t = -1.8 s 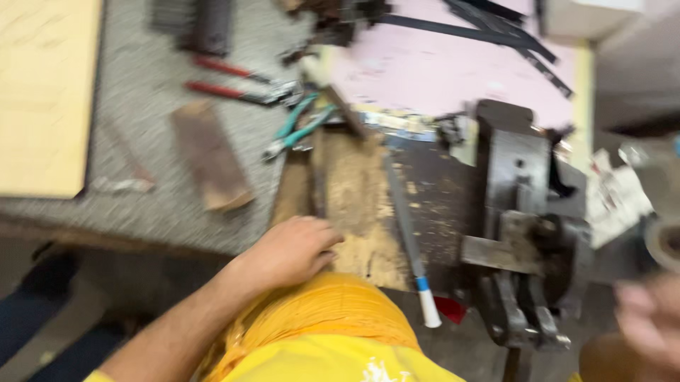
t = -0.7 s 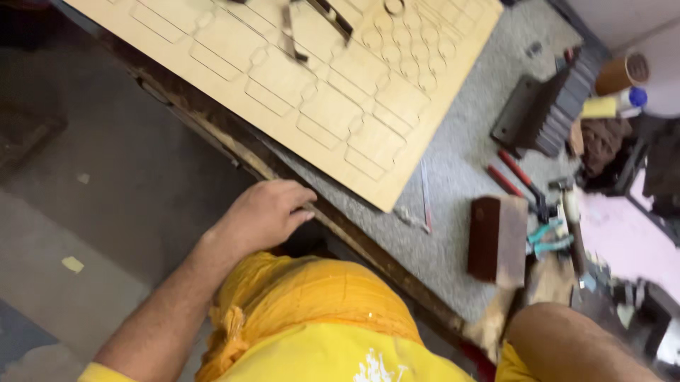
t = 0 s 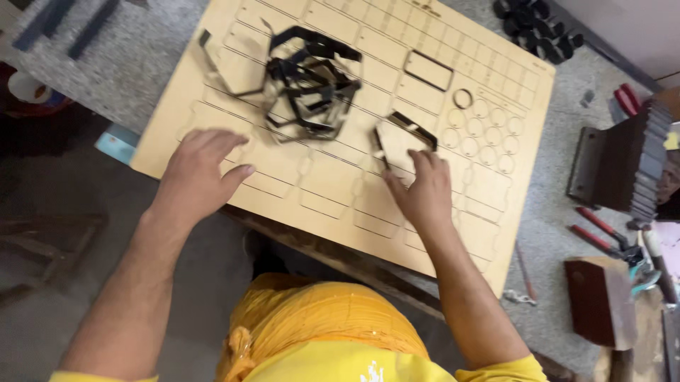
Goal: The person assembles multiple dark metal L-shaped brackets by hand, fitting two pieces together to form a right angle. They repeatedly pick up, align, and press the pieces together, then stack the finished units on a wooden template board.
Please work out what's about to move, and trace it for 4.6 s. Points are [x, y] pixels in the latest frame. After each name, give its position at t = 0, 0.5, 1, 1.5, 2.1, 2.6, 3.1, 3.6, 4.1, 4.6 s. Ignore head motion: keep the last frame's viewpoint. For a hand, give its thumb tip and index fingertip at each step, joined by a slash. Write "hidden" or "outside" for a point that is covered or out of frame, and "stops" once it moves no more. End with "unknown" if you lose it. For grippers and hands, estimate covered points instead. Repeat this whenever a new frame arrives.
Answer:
bunch of bent dark metal strips: [310, 85] [333, 87] [327, 67] [329, 37] [329, 60] [327, 69] [327, 77] [334, 84] [345, 93] [361, 102]
left hand: [252, 171]/[244, 141] [283, 154]/[284, 87] [289, 142]/[286, 80] [287, 126]/[290, 27] [290, 139]/[314, 41] [284, 147]/[325, 78] [284, 136]/[315, 94] [289, 145]/[315, 100] [297, 154]/[317, 108] [311, 160]/[333, 114]
right hand: [387, 171]/[411, 148] [376, 139]/[377, 137] [336, 118]/[361, 120] [323, 151]/[372, 67] [347, 141]/[344, 74] [352, 150]/[342, 94] [357, 137]/[350, 101] [361, 145]/[351, 115] [365, 144]/[351, 121] [375, 155]/[361, 128]

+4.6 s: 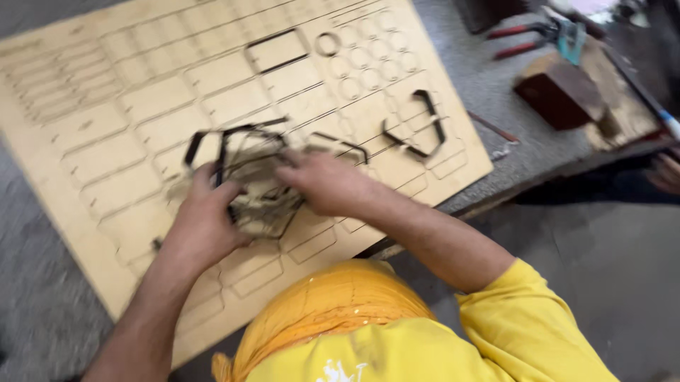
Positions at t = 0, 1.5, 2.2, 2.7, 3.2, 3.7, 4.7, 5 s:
bunch of bent dark metal strips: [253, 178] [184, 306] outside [233, 283] [343, 253] [329, 215] [283, 187] [285, 196]
left hand: [255, 242]/[245, 185] [211, 373]/[179, 347] outside [239, 344]/[226, 294] [327, 301]/[336, 247] [310, 253]/[321, 208] [244, 234]/[276, 185] [241, 240]/[269, 197]
right hand: [310, 191]/[280, 177] [245, 300]/[203, 297] [194, 365]/[164, 371] [288, 299]/[270, 287] [386, 280]/[377, 261] [364, 249]/[356, 226] [316, 230]/[307, 203] [313, 244]/[307, 214]

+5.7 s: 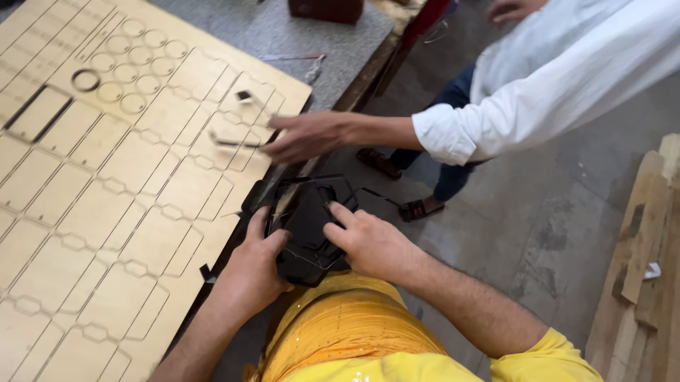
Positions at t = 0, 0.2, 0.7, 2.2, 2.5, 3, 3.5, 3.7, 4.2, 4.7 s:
bunch of bent dark metal strips: [303, 228] [329, 212] [479, 140] [622, 9] outside outside outside outside outside outside
left hand: [289, 291]/[291, 233] [312, 276]/[317, 216] [457, 200]/[467, 141] [603, 51]/[605, 16] [617, 28]/outside [643, 17]/outside [637, 27]/outside [645, 31]/outside outside outside
right hand: [353, 252]/[331, 230] [377, 241]/[357, 216] [522, 170]/[507, 146] [652, 37]/[640, 12] [672, 15]/outside outside outside outside outside outside

